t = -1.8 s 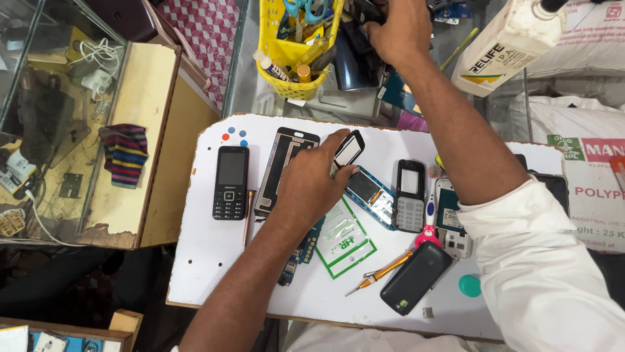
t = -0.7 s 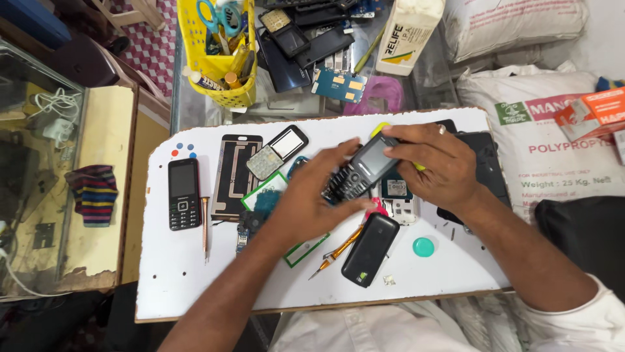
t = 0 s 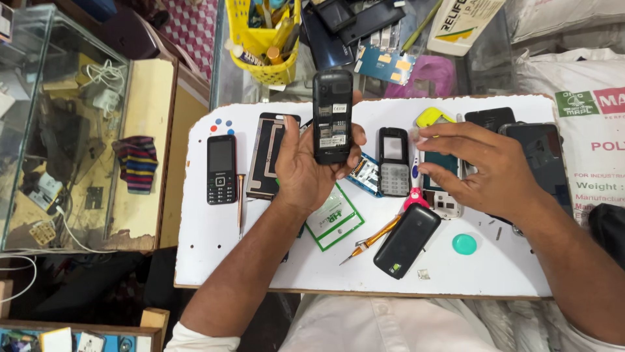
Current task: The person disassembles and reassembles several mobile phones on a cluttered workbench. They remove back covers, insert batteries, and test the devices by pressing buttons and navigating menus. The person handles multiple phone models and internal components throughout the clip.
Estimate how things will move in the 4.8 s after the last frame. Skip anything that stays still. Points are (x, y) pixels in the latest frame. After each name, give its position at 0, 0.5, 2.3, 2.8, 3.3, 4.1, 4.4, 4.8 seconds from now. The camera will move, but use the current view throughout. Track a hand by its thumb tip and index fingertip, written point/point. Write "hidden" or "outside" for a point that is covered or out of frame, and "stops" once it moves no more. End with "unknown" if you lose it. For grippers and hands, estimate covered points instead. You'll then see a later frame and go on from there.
black keypad phone: (332, 116) (265, 105) (328, 87) (337, 93) (396, 134) (381, 138) (381, 139) (388, 143)
white and green phone battery: hidden hidden hidden hidden hidden (428, 142) (444, 152) (434, 146)
left hand: (279, 114)/(352, 96) (232, 102)/(276, 99) (304, 75)/(346, 76) (323, 88)/(358, 93) (396, 162)/(404, 140) (377, 182)/(384, 140) (378, 181)/(383, 139) (384, 185)/(389, 132)

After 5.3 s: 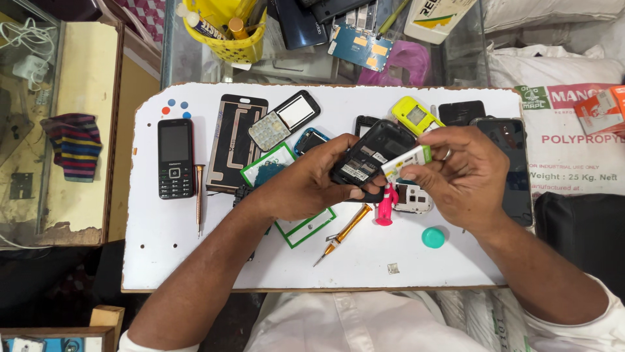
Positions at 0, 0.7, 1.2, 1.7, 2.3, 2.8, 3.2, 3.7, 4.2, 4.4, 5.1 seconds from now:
black keypad phone: (373, 154) (369, 133) (379, 139) (355, 127) (369, 139) (379, 145) (374, 147) (369, 140) (366, 132) (373, 130) (372, 133)
white and green phone battery: (406, 162) (404, 187) (395, 187) (417, 189) (412, 140) (383, 157) (375, 153) (370, 148) (365, 140) (379, 138) hidden
left hand: (364, 194)/(376, 161) (359, 179)/(372, 127) (358, 179)/(369, 124) (352, 173)/(366, 127) (364, 186)/(378, 132) (366, 191)/(383, 135) (362, 192)/(379, 135) (362, 192)/(373, 123) (361, 151)/(366, 111) (357, 162)/(366, 114) (362, 162)/(344, 100)
right hand: (410, 169)/(425, 137) (377, 195)/(383, 171) (369, 178)/(381, 165) (407, 159)/(404, 163) (420, 145)/(442, 116) (388, 160)/(394, 135) (383, 162)/(384, 128) (371, 193)/(378, 129) (366, 178)/(362, 150) (360, 182)/(386, 140) (387, 159)/(373, 146)

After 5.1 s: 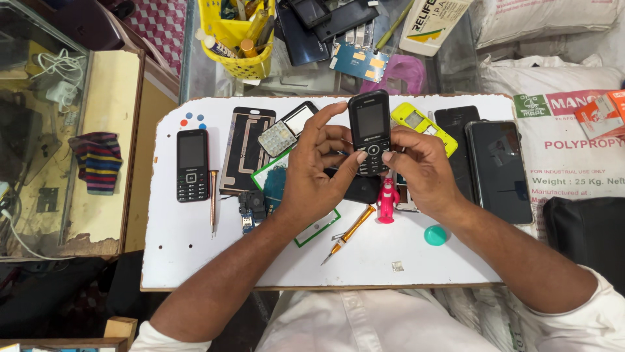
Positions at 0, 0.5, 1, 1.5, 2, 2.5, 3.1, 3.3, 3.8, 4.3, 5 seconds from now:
black keypad phone: (371, 133) (382, 133) (379, 118) (362, 118) (367, 116) (373, 118) (357, 115) (362, 113) (363, 115) (361, 114) (354, 106)
left hand: (363, 158)/(344, 103) (374, 164)/(361, 99) (382, 166)/(350, 78) (361, 173)/(333, 75) (360, 174)/(333, 76) (365, 179)/(342, 79) (366, 163)/(339, 65) (364, 161)/(342, 65) (365, 161)/(345, 66) (366, 161)/(341, 64) (371, 165)/(322, 57)
right hand: (387, 157)/(374, 146) (400, 150)/(392, 145) (396, 130)/(393, 136) (382, 123)/(379, 131) (390, 122)/(384, 124) (396, 131)/(393, 129) (374, 133)/(372, 137) (378, 134)/(375, 137) (381, 137)/(381, 140) (378, 136)/(372, 136) (380, 125)/(366, 126)

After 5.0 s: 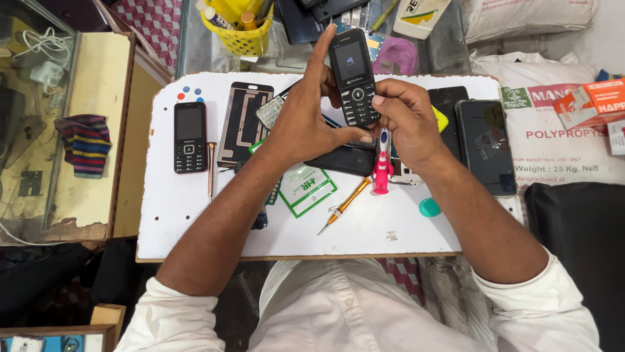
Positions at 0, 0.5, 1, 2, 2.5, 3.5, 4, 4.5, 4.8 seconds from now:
black keypad phone: (354, 78) (354, 86) (348, 90) (367, 79) (353, 78) stops
left hand: (369, 138)/(327, 25) (346, 81)/(336, 49) (336, 77)/(345, 83) (338, 72)/(336, 61) (334, 68)/(332, 58) (335, 69)/(330, 59) (335, 68)/(331, 54) (335, 64)/(330, 50) (337, 69)/(330, 55)
right hand: (379, 100)/(365, 101) (385, 91)/(368, 102) (382, 89)/(359, 107) (415, 79)/(389, 100) (400, 81)/(381, 104) (390, 94)/(375, 111) (385, 100)/(370, 115) (380, 99)/(369, 113) (381, 97)/(372, 110)

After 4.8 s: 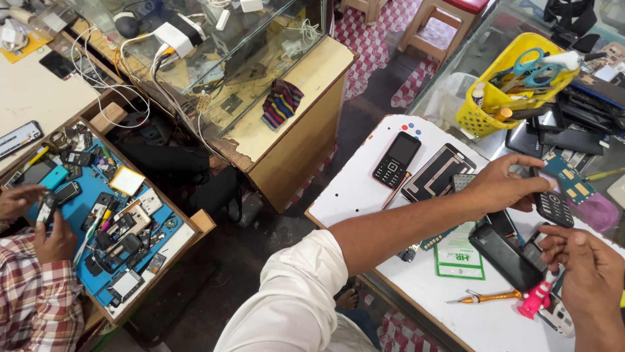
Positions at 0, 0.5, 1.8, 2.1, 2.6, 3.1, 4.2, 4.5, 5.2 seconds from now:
black keypad phone: (552, 201) (553, 202) (558, 229) (556, 233) (555, 233) (562, 228) (574, 226) (574, 224) (589, 224)
left hand: (550, 186)/(540, 170) (555, 201)/(555, 167) (566, 235)/(598, 197) (563, 240)/(591, 198) (570, 238)/(593, 196) (582, 233)/(600, 186) (573, 236)/(608, 182) (574, 235)/(610, 181) (574, 234)/outside
right hand: (576, 234)/(547, 235) (569, 241)/(559, 235) (552, 245)/(543, 241) (553, 245)/(544, 239) (554, 246)/(546, 241) (559, 244)/(549, 241) (572, 243)/(564, 239) (572, 242)/(566, 235) (580, 242)/(571, 238)

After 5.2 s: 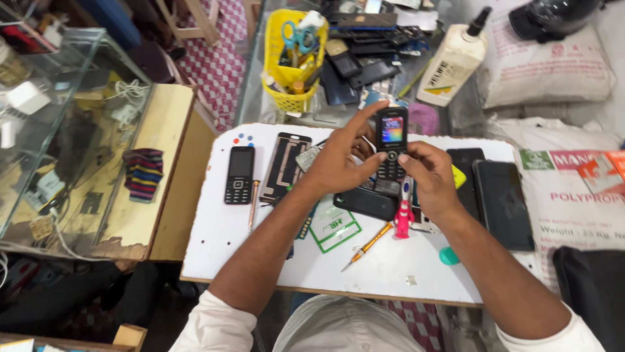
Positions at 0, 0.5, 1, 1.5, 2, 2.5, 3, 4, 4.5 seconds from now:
left hand: (383, 160)/(384, 99) (383, 162)/(382, 96) (383, 161)/(388, 131) (387, 162)/(390, 133) (390, 165)/(392, 135) (389, 168)/(392, 137) (386, 164)/(391, 133) stops
right hand: (401, 159)/(396, 158) (403, 154)/(397, 151) (401, 154)/(393, 147) (395, 160)/(393, 146) (398, 161)/(397, 148) (402, 162)/(401, 149) (407, 161)/(398, 150) stops

